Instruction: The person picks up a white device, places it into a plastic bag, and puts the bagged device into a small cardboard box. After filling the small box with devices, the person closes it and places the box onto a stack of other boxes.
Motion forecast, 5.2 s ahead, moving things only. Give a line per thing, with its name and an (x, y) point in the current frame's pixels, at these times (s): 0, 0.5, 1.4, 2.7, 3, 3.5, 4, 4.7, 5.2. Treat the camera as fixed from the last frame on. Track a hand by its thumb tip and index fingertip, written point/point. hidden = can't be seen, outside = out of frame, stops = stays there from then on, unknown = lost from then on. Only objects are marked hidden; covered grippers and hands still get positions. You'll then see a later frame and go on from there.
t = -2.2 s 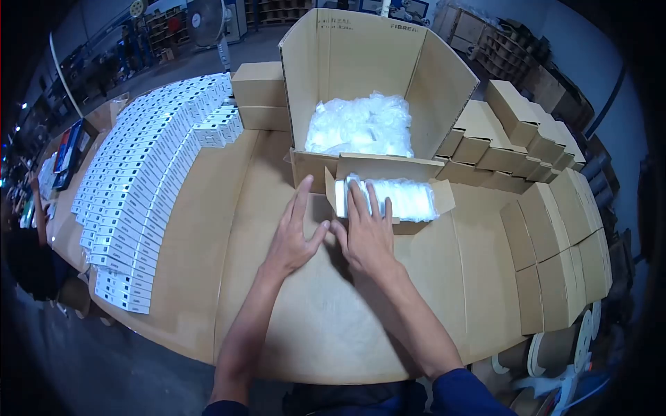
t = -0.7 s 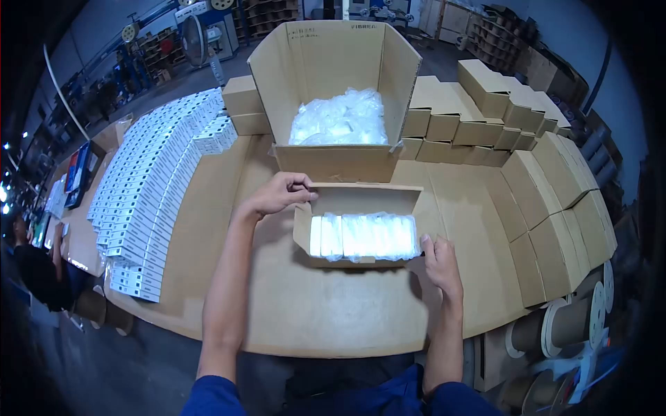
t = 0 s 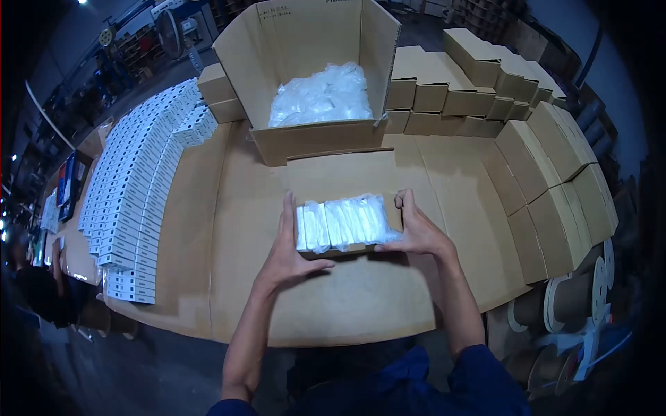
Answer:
left hand: (333, 265)/(287, 193) (344, 249)/(302, 186) (327, 240)/(309, 220) (322, 260)/(330, 234) (336, 262)/(342, 236) (335, 248)/(341, 236) (344, 249)/(337, 247) (342, 246)/(335, 250) (341, 242)/(326, 227)
right hand: (376, 252)/(395, 203) (364, 238)/(390, 205) (375, 221)/(402, 200) (400, 243)/(399, 236) (401, 241)/(401, 235) (358, 250)/(359, 235) (363, 246)/(366, 241) (362, 245)/(366, 245) (368, 237)/(397, 216)

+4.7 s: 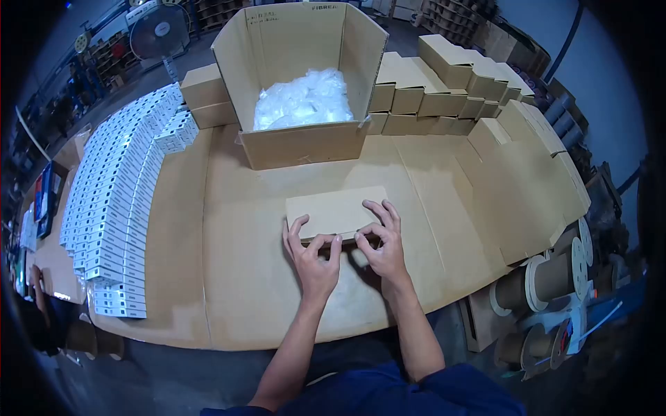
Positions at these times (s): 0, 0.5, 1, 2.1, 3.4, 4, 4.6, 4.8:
small cardboard box filled with bagged white devices: (337, 216) (337, 212) (390, 220) (566, 193) (561, 187) stops
empty small cardboard box: (445, 60) (445, 60) (445, 60) (445, 60) (444, 53) (471, 37) (382, 251) (373, 258)
left hand: (339, 240)/(331, 244) (335, 237)/(320, 223) (348, 247)/(339, 216) (550, 166)/(560, 156) (438, 40)/(429, 54) (451, 25)/(450, 28) (350, 285)/(338, 223) (327, 253)/(321, 228)
right hand: (356, 238)/(360, 238) (360, 231)/(385, 209) (424, 250)/(455, 201) (570, 218)/(587, 216) (448, 72)/(465, 57) (501, 73)/(514, 60) (407, 273)/(425, 213) (399, 279)/(420, 218)

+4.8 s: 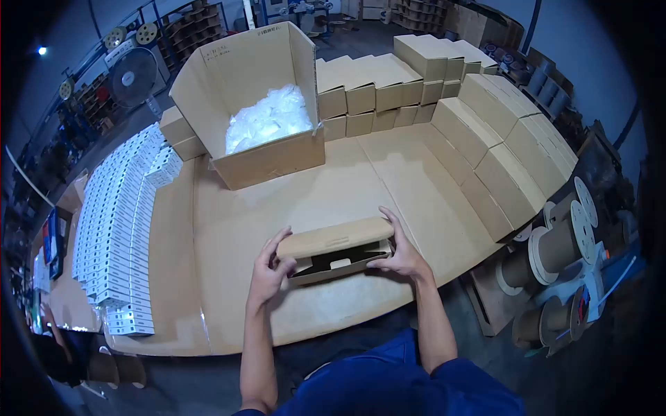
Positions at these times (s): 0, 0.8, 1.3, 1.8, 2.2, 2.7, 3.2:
empty small cardboard box: (336, 253) (305, 199) (295, 174) (292, 168) (290, 167) (289, 164) (262, 163)
left hand: (291, 253)/(287, 232) (264, 192)/(264, 190) (279, 188)/(259, 173) (257, 177)/(250, 173) (255, 182)/(249, 180) (260, 177)/(251, 173) (198, 197)/(186, 190)
right hand: (367, 270)/(381, 209) (332, 199)/(338, 169) (320, 174)/(327, 146) (334, 153)/(337, 139) (345, 156)/(328, 141) (339, 160)/(325, 141) (259, 177)/(250, 170)

